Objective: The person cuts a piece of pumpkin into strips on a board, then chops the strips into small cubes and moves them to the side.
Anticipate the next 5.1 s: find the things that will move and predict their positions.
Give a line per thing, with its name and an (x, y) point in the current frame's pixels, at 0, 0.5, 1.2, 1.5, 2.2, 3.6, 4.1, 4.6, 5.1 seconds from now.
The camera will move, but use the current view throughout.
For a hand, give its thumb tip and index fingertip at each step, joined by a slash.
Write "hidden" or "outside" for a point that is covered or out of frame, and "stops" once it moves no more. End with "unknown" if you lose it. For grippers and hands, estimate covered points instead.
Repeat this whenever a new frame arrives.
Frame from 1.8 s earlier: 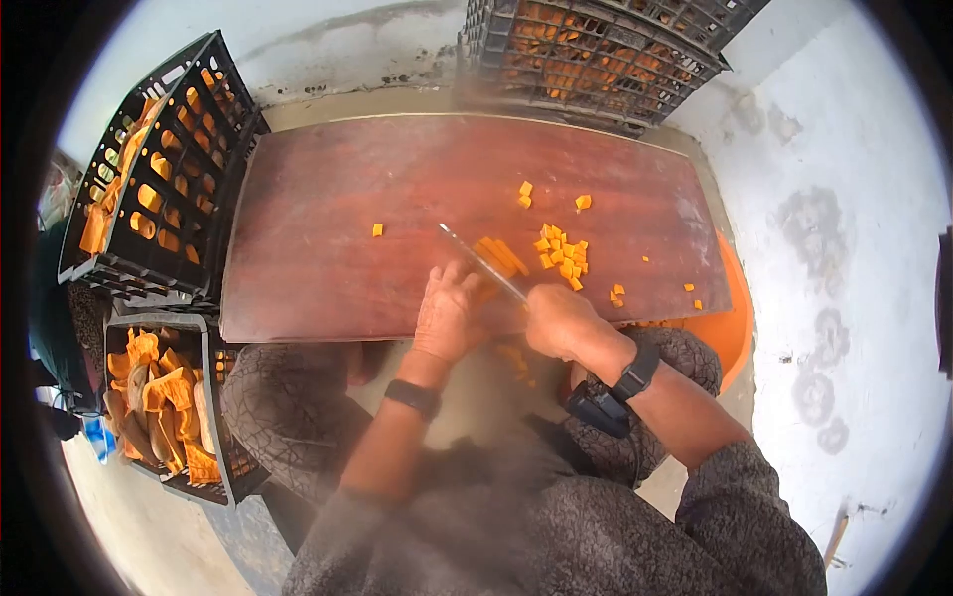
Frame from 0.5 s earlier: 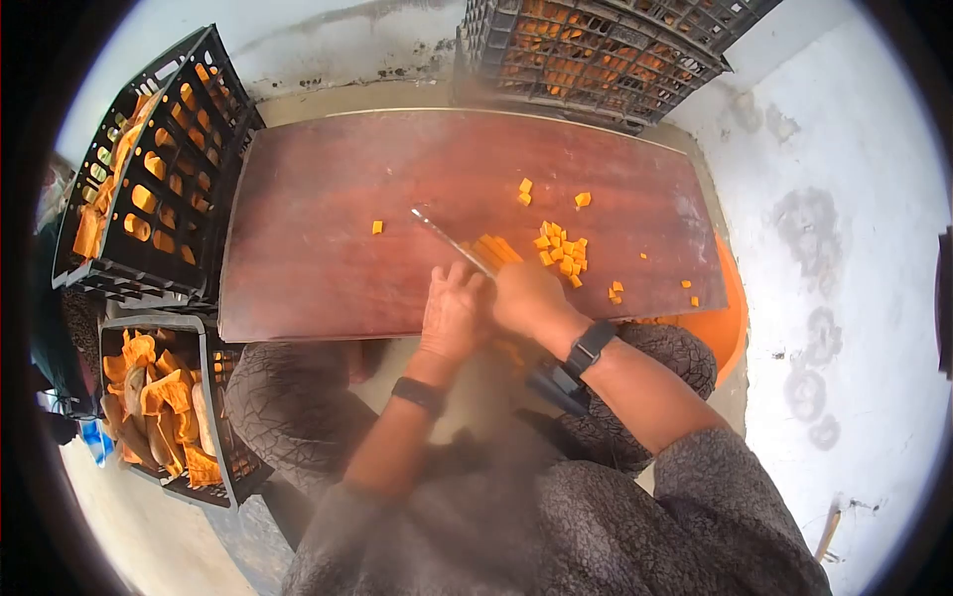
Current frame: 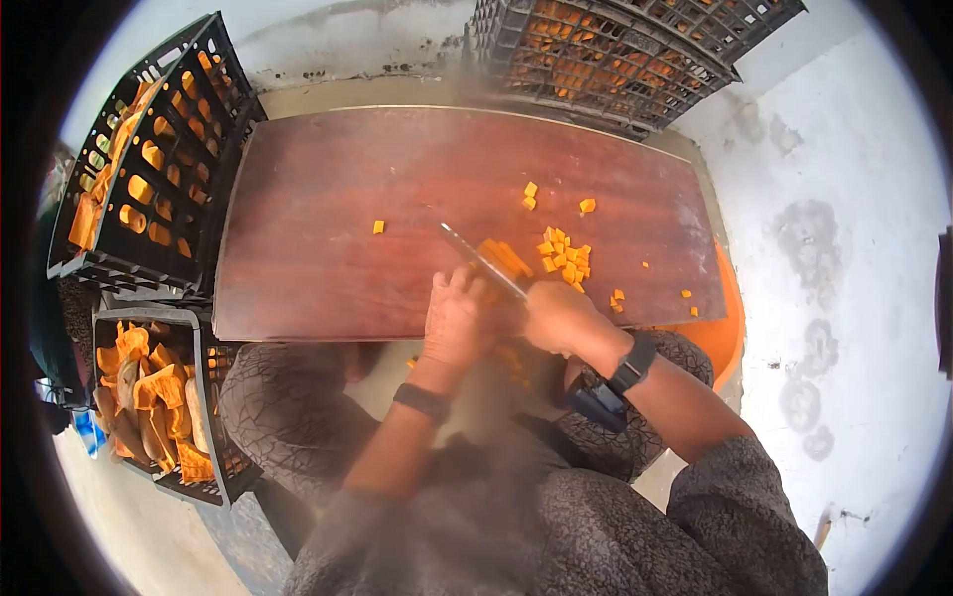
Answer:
kitchen knife: (491, 268) (479, 262) (469, 237) (479, 242) (493, 272) (473, 263) (469, 261) (478, 265) (457, 256)
left hand: (486, 320)/(489, 289) (477, 308)/(482, 274) (472, 303)/(473, 279) (473, 305)/(470, 284) (472, 299)/(473, 280) (474, 301)/(476, 286) (476, 299)/(479, 286) (470, 294)/(476, 277) (485, 303)/(478, 278)
right hand: (535, 326)/(538, 321) (525, 312)/(524, 305) (502, 288)/(507, 282) (521, 300)/(529, 293) (533, 328)/(542, 324) (511, 320)/(517, 313) (503, 313)/(514, 306) (525, 309)/(522, 304) (503, 306)/(501, 300)

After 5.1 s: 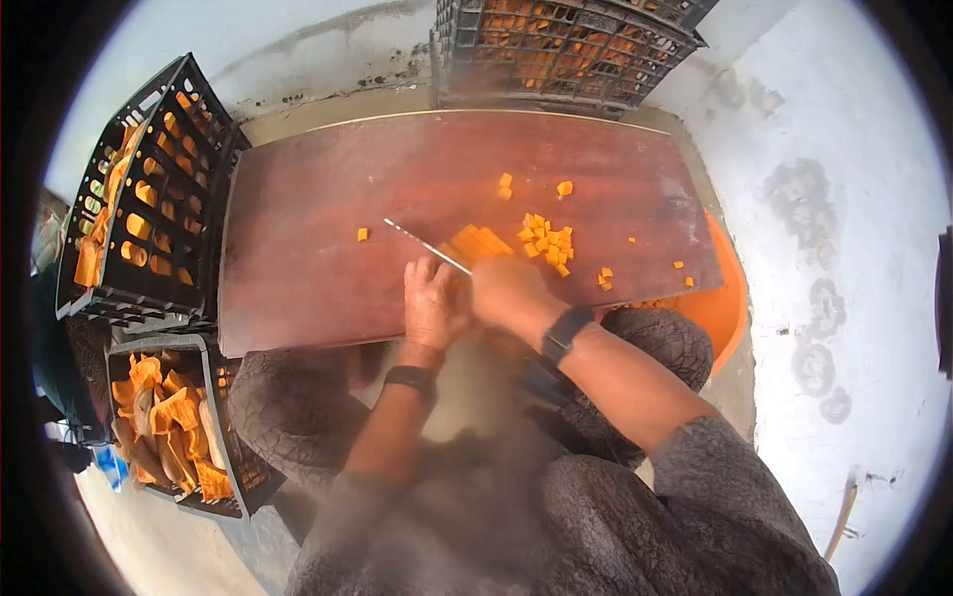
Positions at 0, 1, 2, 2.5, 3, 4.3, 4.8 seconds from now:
kitchen knife: (436, 252) (542, 243) (553, 249) (552, 250) (538, 252) (521, 275) (518, 280)
pumpkin wedge: (442, 273) (353, 259) stops
bunch of pumpkin strips: (479, 246) (479, 246) (416, 255) (413, 250) (409, 271) stops
left hand: (470, 295)/(460, 271) (414, 268)/(418, 227) (436, 259)/(428, 243) (440, 238)/(437, 231) (501, 274)/(495, 262) (495, 299)/(507, 279) (497, 296)/(507, 286)
right hand: (486, 295)/(485, 290) (552, 295)/(560, 310) (556, 298)/(561, 319) (556, 300)/(561, 317) (551, 298)/(564, 314) (541, 331)/(556, 332) (544, 331)/(557, 329)

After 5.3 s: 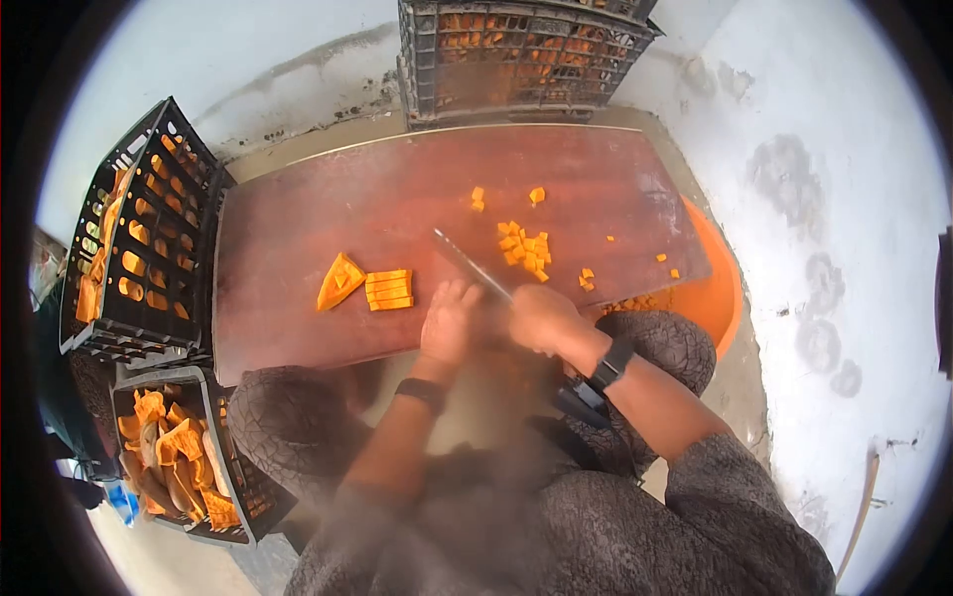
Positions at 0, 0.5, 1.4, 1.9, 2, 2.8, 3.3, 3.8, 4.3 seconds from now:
kitchen knife: (478, 271) (495, 263) (498, 293) (478, 267) (490, 259) (492, 281) (489, 284) (490, 264) (491, 282)
right hand: (522, 324)/(526, 333) (517, 312)/(531, 327) (531, 339)/(546, 335) (516, 323)/(521, 322) (516, 315)/(528, 325) (519, 333)/(538, 334) (517, 335)/(539, 345) (520, 323)/(528, 334) (517, 330)/(534, 344)

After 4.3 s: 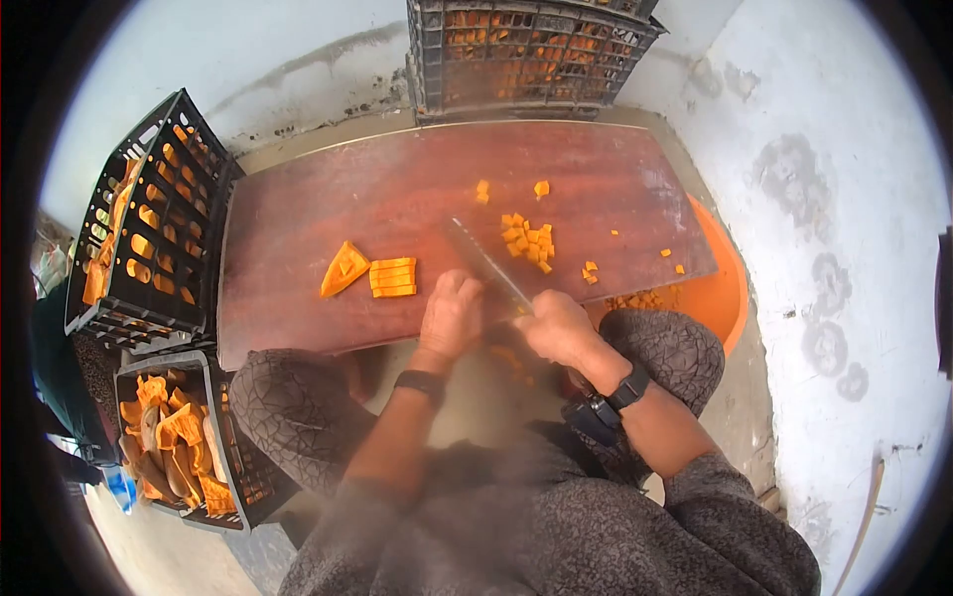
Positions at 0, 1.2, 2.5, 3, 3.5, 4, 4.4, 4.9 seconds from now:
kitchen knife: (493, 270) (475, 258) (485, 267) (486, 263) (489, 265) (489, 264) (492, 260) (492, 271)
left hand: (475, 296)/(479, 290) (474, 294)/(476, 289) (416, 277)/(405, 251) (427, 276)/(425, 253) (439, 278)/(444, 262) (463, 285)/(463, 278) stops
right hand: (518, 318)/(535, 333) (517, 313)/(519, 325) (516, 311)/(528, 313) (515, 310)/(528, 314) (515, 308)/(528, 312) (516, 307)/(528, 312) (515, 310)/(537, 316) (516, 320)/(538, 324)

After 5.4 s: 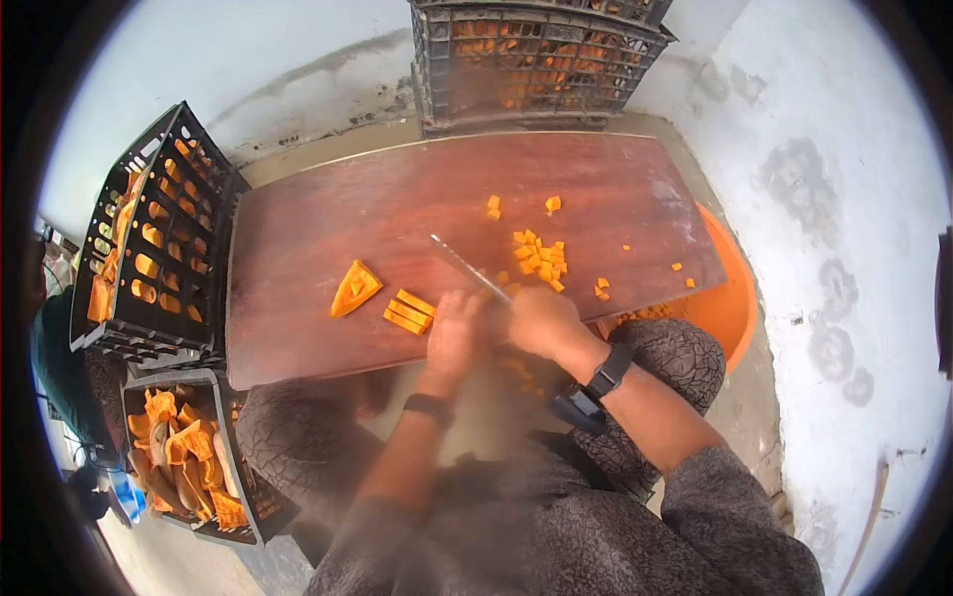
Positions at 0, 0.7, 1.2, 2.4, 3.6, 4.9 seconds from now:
kitchen knife: (476, 274) (499, 288) (491, 291) (497, 295) (492, 274) (496, 289)
left hand: (480, 315)/(485, 298) (477, 315)/(484, 298) (476, 318)/(482, 301) (479, 319)/(483, 303) (478, 309)/(482, 300) (426, 316)/(424, 290)
right hand: (518, 319)/(520, 315) (531, 336)/(547, 337) (535, 338)/(543, 338) (528, 344)/(543, 344) (514, 327)/(527, 334) (524, 337)/(538, 339)

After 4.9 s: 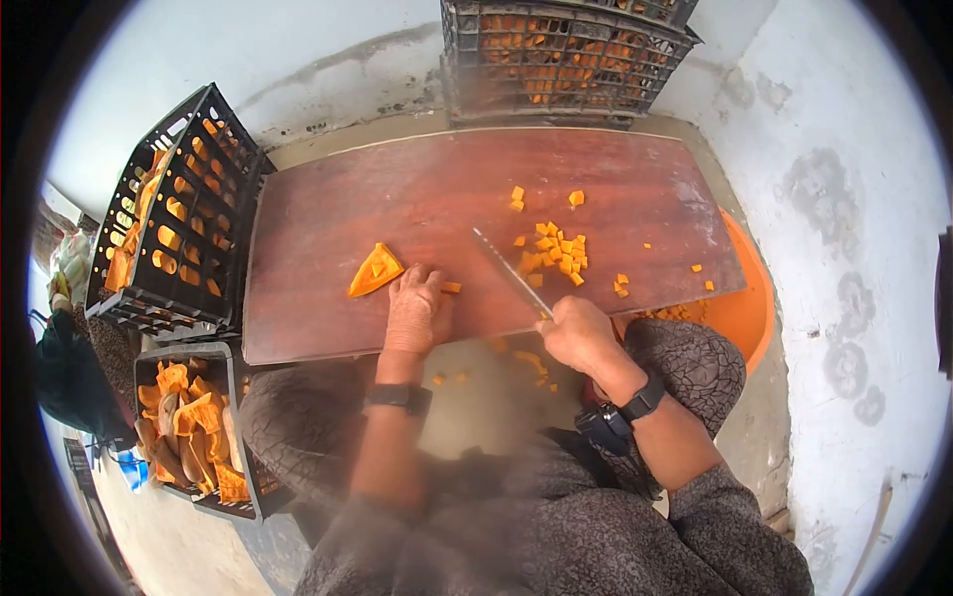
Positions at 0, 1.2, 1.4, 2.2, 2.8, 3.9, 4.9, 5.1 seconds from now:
kitchen knife: (515, 277) (508, 271) (509, 274) (514, 283) (497, 272) (502, 258) (488, 272) (468, 263)
left hand: (444, 301)/(444, 275) (475, 297)/(480, 280) (478, 297)/(482, 283) (478, 309)/(485, 278) (485, 322)/(486, 278) (480, 299)/(481, 285) (487, 301)/(486, 288) (483, 308)/(482, 290)
right hand: (540, 326)/(555, 329) (532, 324)/(554, 329) (532, 325)/(554, 330) (540, 329)/(564, 334) (538, 320)/(545, 320) (529, 307)/(548, 323) (530, 317)/(538, 315) (503, 310)/(515, 306)

